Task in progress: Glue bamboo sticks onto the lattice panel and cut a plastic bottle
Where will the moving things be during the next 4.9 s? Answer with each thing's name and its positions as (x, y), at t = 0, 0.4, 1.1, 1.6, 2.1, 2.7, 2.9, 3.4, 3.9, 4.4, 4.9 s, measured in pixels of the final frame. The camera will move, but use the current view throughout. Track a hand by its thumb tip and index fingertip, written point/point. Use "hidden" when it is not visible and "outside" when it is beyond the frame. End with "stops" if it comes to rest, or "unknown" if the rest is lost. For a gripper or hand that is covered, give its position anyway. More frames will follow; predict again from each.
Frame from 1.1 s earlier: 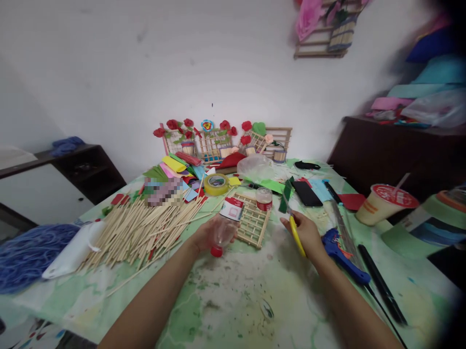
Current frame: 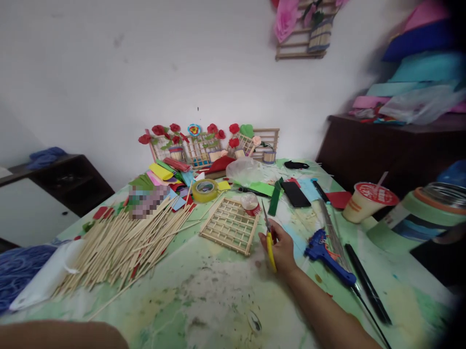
scissors with yellow and red handles: (269, 239) (266, 241) (277, 233) (267, 241) (244, 249) (247, 252) (244, 254) stops
plastic bottle bottom half with red label: (250, 205) (250, 205) (240, 201) (226, 246) (220, 258) (219, 243) (219, 244) (220, 245) stops
right hand: (260, 233)/(263, 221) (258, 237)/(260, 223) (267, 229)/(271, 218) (252, 240)/(256, 222) (228, 256)/(230, 236) (232, 254)/(239, 236) (230, 257)/(238, 239) (230, 260)/(239, 243) (231, 258)/(240, 242) (232, 257)/(240, 243) (232, 258)/(237, 246)

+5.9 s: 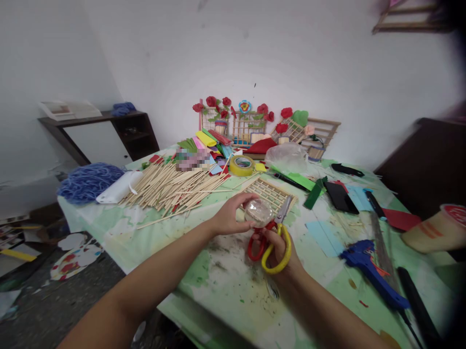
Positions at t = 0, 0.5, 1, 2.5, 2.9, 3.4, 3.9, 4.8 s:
scissors with yellow and red handles: (275, 233) (274, 234) (274, 235) (274, 235) (274, 235) (273, 235) (275, 233) (261, 239)
plastic bottle bottom half with red label: (258, 212) (258, 214) (259, 214) (257, 214) (257, 213) (256, 214) (254, 209) (236, 193)
left hand: (255, 224)/(259, 198) (257, 226)/(263, 200) (256, 225)/(260, 199) (254, 225)/(260, 199) (256, 228)/(263, 200) (256, 228)/(261, 201) (254, 220)/(255, 192) (232, 180)/(232, 180)
right hand: (263, 227)/(266, 223) (260, 228)/(263, 225) (261, 229)/(264, 225) (261, 230)/(267, 225) (261, 230)/(267, 225) (260, 231)/(266, 225) (264, 226)/(270, 221) (254, 233)/(250, 239)

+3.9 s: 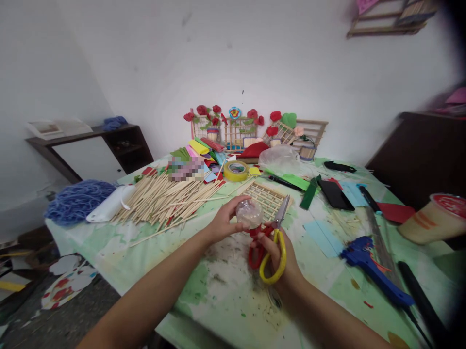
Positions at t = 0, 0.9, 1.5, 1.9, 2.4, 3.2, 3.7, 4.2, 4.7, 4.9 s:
scissors with yellow and red handles: (272, 238) (257, 247) stops
plastic bottle bottom half with red label: (249, 215) (230, 200) (238, 208) (237, 207) (237, 207) (237, 208) (238, 210) (241, 212) stops
left hand: (249, 226)/(250, 197) (225, 188)/(226, 187) (235, 196)/(236, 196) (234, 195)/(234, 194) (235, 200)/(231, 195) (236, 198)/(234, 198) (239, 201)/(235, 201) (244, 206)/(238, 204) stops
right hand: (260, 232)/(266, 225) (249, 241)/(247, 247) (251, 240)/(246, 247) (252, 242)/(245, 247) (251, 241)/(246, 252) (249, 241)/(250, 255) (250, 240)/(251, 255) (254, 237)/(253, 255) stops

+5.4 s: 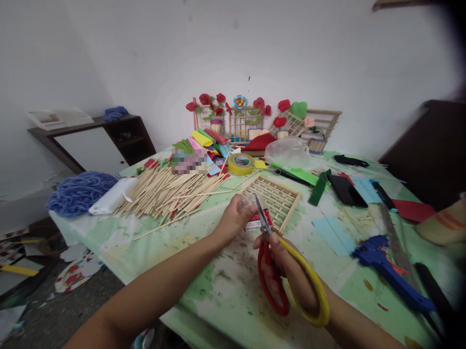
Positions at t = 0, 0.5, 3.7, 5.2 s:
left hand: (256, 205)/(247, 206) (257, 204)/(246, 204) (259, 227)/(252, 194) (266, 233)/(252, 195)
right hand: (272, 232)/(257, 242) (271, 231)/(259, 241) (263, 240)/(266, 257) unknown

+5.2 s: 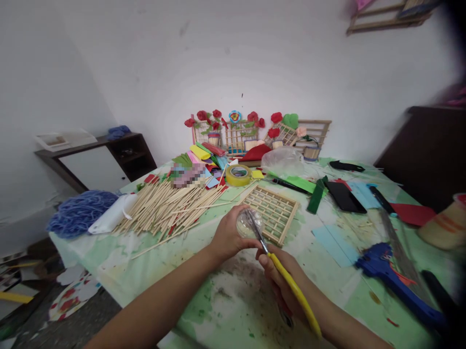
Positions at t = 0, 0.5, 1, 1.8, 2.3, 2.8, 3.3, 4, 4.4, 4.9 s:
scissors with yellow and red handles: hidden hidden (269, 254) (273, 254) (274, 253) (274, 256) (285, 254) (282, 245) (284, 243) (315, 229)
plastic bottle bottom half with red label: (248, 224) (250, 224) (249, 221) (250, 219) (249, 222) (245, 224) (234, 210) (261, 278) (260, 279) (271, 228)
left hand: (263, 246)/(248, 207) (265, 247)/(248, 207) (259, 247)/(247, 201) (240, 207)/(243, 202) (238, 211)/(243, 203) (235, 217)/(245, 208) (225, 218)/(231, 194) (261, 280)/(278, 247) (256, 274)/(275, 239) (250, 224)/(256, 211)

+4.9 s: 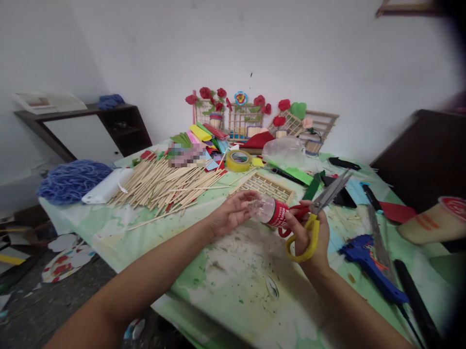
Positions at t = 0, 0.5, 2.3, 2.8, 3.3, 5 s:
scissors with yellow and red handles: (312, 215) (294, 224) hidden (274, 233) hidden (270, 237)
plastic bottle bottom half with red label: (270, 211) (264, 214) (247, 198) (246, 200) (246, 201) (249, 209)
left hand: (251, 206)/(256, 195) (254, 206)/(260, 192) (237, 185)/(244, 177) (237, 186)/(248, 181) (239, 187)/(248, 183) (245, 197)/(251, 192)
right hand: (287, 212)/(299, 203) (271, 223)/(283, 214) unknown

